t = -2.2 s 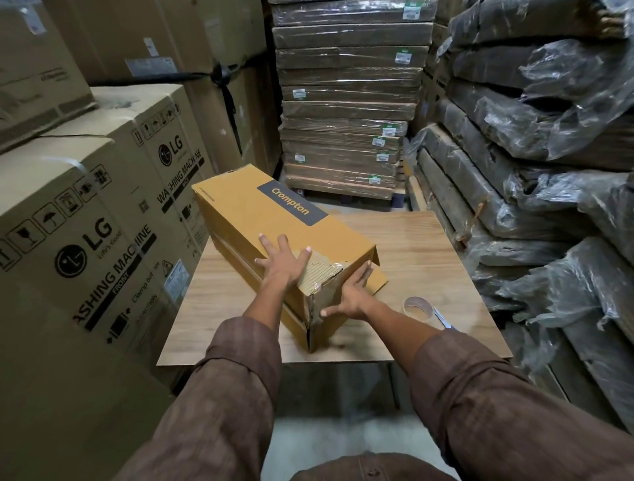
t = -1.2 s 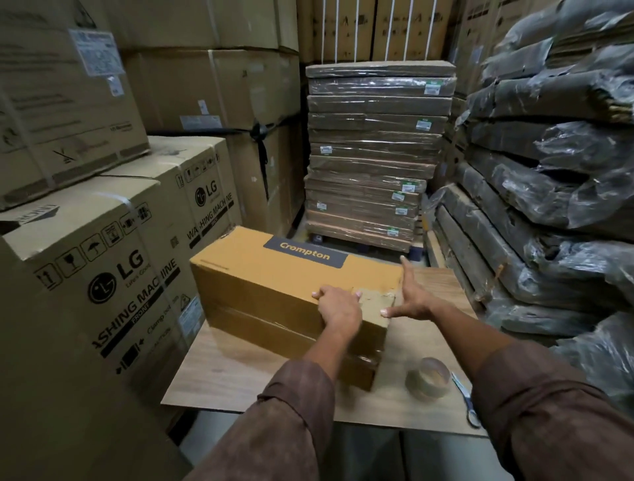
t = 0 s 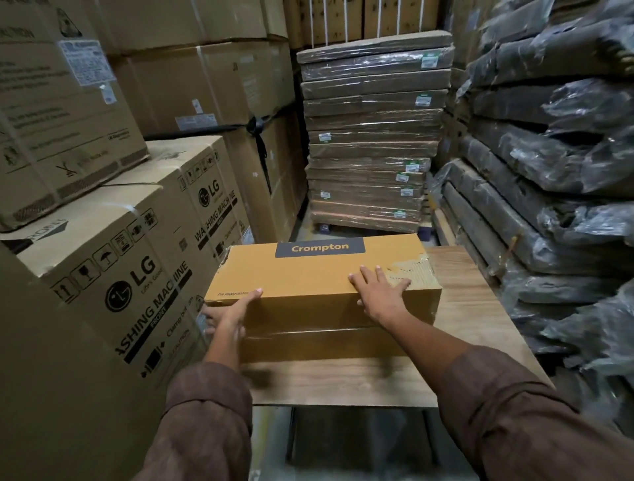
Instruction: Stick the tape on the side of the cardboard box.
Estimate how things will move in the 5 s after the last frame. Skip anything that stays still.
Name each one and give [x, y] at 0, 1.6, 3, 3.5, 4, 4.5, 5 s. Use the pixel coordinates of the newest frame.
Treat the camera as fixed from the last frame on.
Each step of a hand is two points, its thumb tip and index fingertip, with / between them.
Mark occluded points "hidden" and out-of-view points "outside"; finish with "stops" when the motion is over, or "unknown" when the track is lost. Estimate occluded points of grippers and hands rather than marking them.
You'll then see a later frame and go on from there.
yellow Crompton cardboard box: [325, 293] [346, 232] [327, 241] [335, 235] [333, 235] [332, 236] [285, 245]
left hand: [259, 289]/[203, 311] [362, 148]/[361, 157] [338, 136]/[326, 157] [333, 131]/[325, 149] [328, 128]/[322, 147] [287, 130]/[297, 153] [345, 82]/[334, 104]
right hand: [362, 299]/[352, 271] [399, 140]/[420, 147] [336, 169]/[366, 145] [359, 178]/[368, 153] [358, 165]/[367, 149] [360, 160]/[371, 149] [381, 144]/[385, 175]

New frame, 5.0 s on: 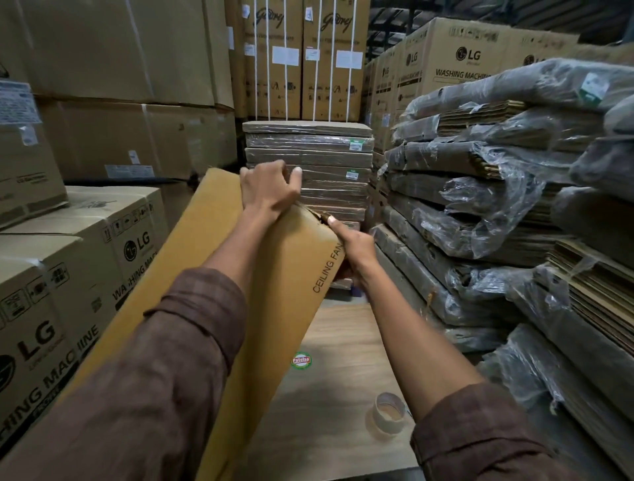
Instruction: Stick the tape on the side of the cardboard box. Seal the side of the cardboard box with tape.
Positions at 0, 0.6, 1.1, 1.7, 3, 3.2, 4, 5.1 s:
yellow Crompton cardboard box: [233, 307] [206, 375] [193, 374] [193, 370] [204, 365] [207, 363] [197, 372] [197, 372]
roll of clear tape: [389, 413] [389, 413] [389, 413] [389, 413] [389, 406] [389, 405] [335, 307] [289, 298]
left hand: [296, 166]/[285, 181] [317, 306]/[307, 285] [295, 328]/[275, 313] [290, 336]/[274, 315] [308, 317]/[272, 314] [321, 320]/[290, 306] [301, 284]/[308, 308] [288, 295]/[270, 262]
right hand: [326, 218]/[329, 243] [339, 315]/[345, 338] [325, 338]/[317, 354] [322, 360]/[324, 362] [386, 410]/[383, 409] [387, 423]/[382, 416] [334, 306]/[335, 307] [292, 307]/[288, 289]

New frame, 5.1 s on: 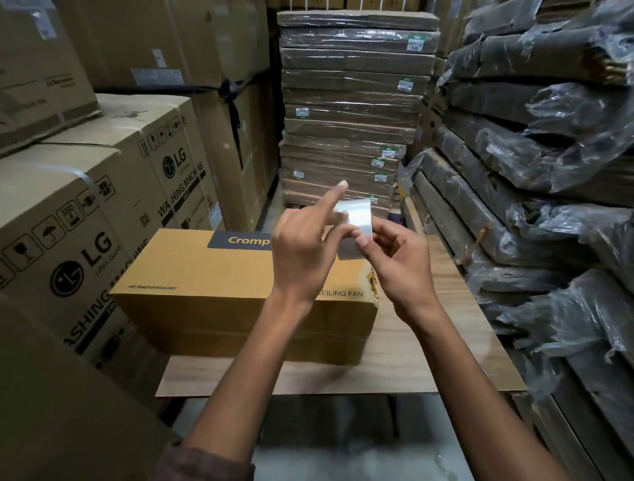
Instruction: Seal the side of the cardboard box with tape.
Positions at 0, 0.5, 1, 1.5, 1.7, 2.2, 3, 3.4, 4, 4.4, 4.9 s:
roll of clear tape: [353, 226] [378, 232] [413, 218] [423, 217] [422, 227] [426, 222] [431, 228] [420, 238] [430, 234] [422, 245] [415, 261]
left hand: [353, 223]/[335, 181] [379, 234]/[360, 216] [407, 212]/[399, 215] [410, 212]/[404, 213] [408, 221]/[403, 223] [416, 219]/[405, 214] [391, 218]/[386, 221] [379, 243]/[385, 240] [420, 242]/[405, 239] [398, 233]/[401, 222] [393, 237]/[399, 241]
right hand: [356, 237]/[352, 216] [379, 247]/[377, 224] [410, 238]/[410, 214] [418, 235]/[414, 214] [417, 242]/[416, 218] [421, 242]/[419, 218] [417, 252]/[413, 248] [416, 259]/[410, 250] [426, 249]/[423, 242] [413, 254]/[407, 240] [400, 270]/[402, 282]

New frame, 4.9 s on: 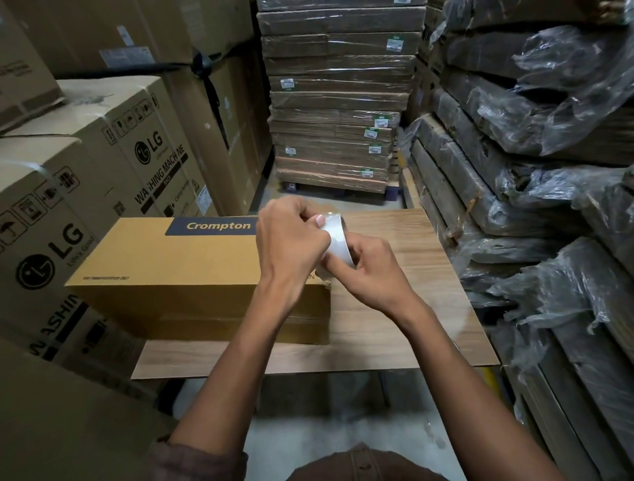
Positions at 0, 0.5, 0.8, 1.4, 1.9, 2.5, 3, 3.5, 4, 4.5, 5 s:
roll of clear tape: [335, 243] [339, 251] [337, 242] [351, 262] [340, 269] [337, 276] [337, 272] [311, 273] [336, 300] [341, 309] [340, 316]
left hand: [317, 218]/[322, 222] [318, 204]/[322, 206] [326, 192]/[317, 195] [340, 219]/[333, 223] [349, 204]/[342, 210] [337, 234]/[331, 236] [334, 205]/[334, 211] [305, 170]/[304, 174] [329, 197]/[333, 201] [332, 227]/[323, 225] [327, 233]/[321, 236]
right hand: [321, 254]/[330, 265] [324, 235]/[337, 260] [338, 242]/[330, 250] [340, 251]/[348, 269] [330, 245]/[336, 271] [322, 263]/[335, 282] [329, 239]/[332, 258] [306, 253]/[303, 274] [329, 271]/[330, 289] [331, 280]/[332, 292] [337, 274]/[341, 297]

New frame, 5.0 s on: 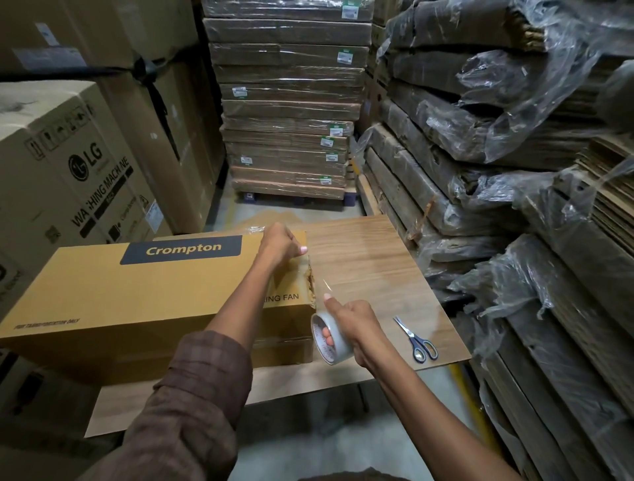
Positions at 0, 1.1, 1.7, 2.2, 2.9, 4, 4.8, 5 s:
roll of clear tape: [331, 336] [331, 318] [315, 335] [316, 334] [314, 330] [384, 426] [387, 434] [389, 435]
left hand: [307, 250]/[301, 252] [307, 254]/[295, 251] [315, 255]/[307, 257] [315, 254]/[309, 256] [313, 255]/[308, 256] [386, 342]/[380, 342] [369, 364]/[343, 320] [362, 357]/[345, 323]
right hand: [325, 293]/[330, 317] [333, 282]/[332, 313] [313, 299]/[310, 312] [314, 298]/[311, 312] [313, 293]/[314, 309] [383, 393]/[377, 417] [382, 414]/[381, 427] [383, 412]/[382, 429]

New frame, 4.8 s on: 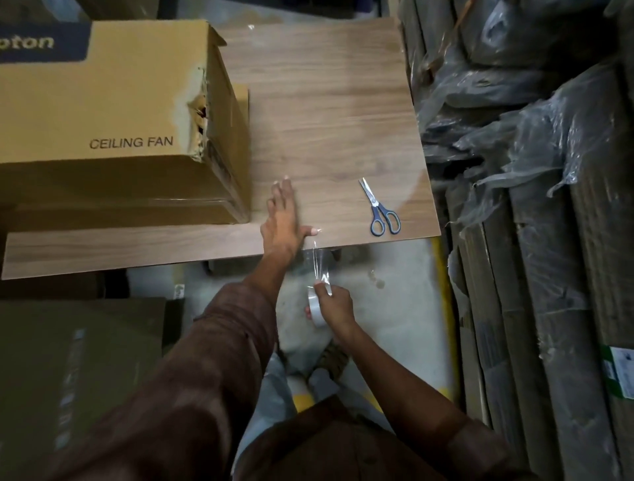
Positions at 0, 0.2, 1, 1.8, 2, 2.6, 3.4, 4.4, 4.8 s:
blue-handled scissors: [379, 209] [379, 209] [379, 209] [380, 206] [379, 207] [371, 248] [351, 278] [340, 278] [342, 278]
left hand: [314, 233]/[287, 179] [307, 225]/[289, 183] [329, 283]/[307, 284] [324, 284]/[313, 285] stops
right hand: [316, 285]/[312, 297] [317, 284]/[312, 298] [333, 282]/[324, 294] [380, 224]/[390, 227] [381, 225]/[392, 226] [385, 270]/[380, 273] [362, 283]/[375, 288] [353, 286]/[365, 288] [354, 285]/[362, 290]

